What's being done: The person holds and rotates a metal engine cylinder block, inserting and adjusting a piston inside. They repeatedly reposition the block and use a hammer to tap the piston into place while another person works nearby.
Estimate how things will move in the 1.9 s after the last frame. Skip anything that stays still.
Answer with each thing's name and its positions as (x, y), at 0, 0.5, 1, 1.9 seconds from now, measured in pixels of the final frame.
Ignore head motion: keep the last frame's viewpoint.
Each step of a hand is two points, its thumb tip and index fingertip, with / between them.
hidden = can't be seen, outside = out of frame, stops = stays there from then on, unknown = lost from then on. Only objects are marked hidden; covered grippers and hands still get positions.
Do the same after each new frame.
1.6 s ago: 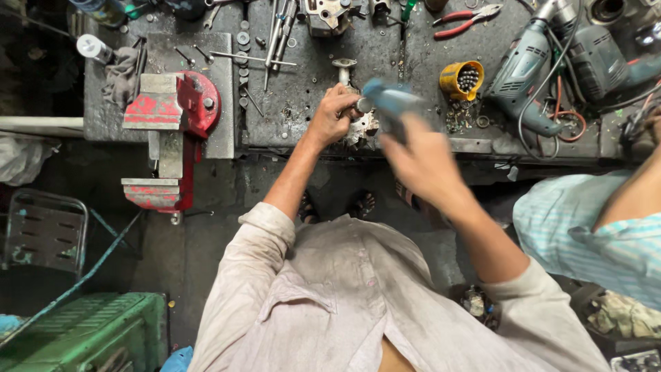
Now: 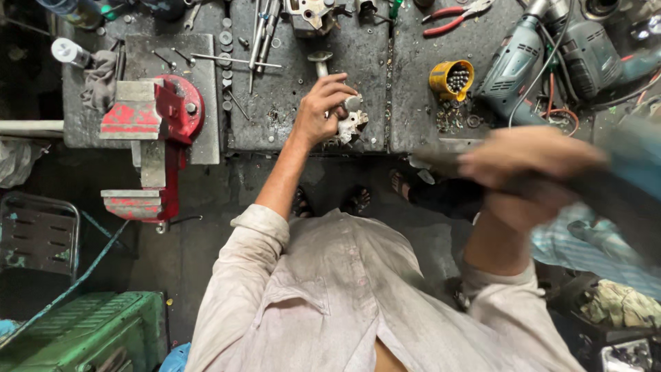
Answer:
blue-headed hammer with wooden handle: (589, 184) (386, 138) (562, 199) (377, 147)
right hand: (524, 181)/(506, 160) (373, 130)/(372, 131) (455, 170)/(456, 159) (356, 150)/(360, 152)

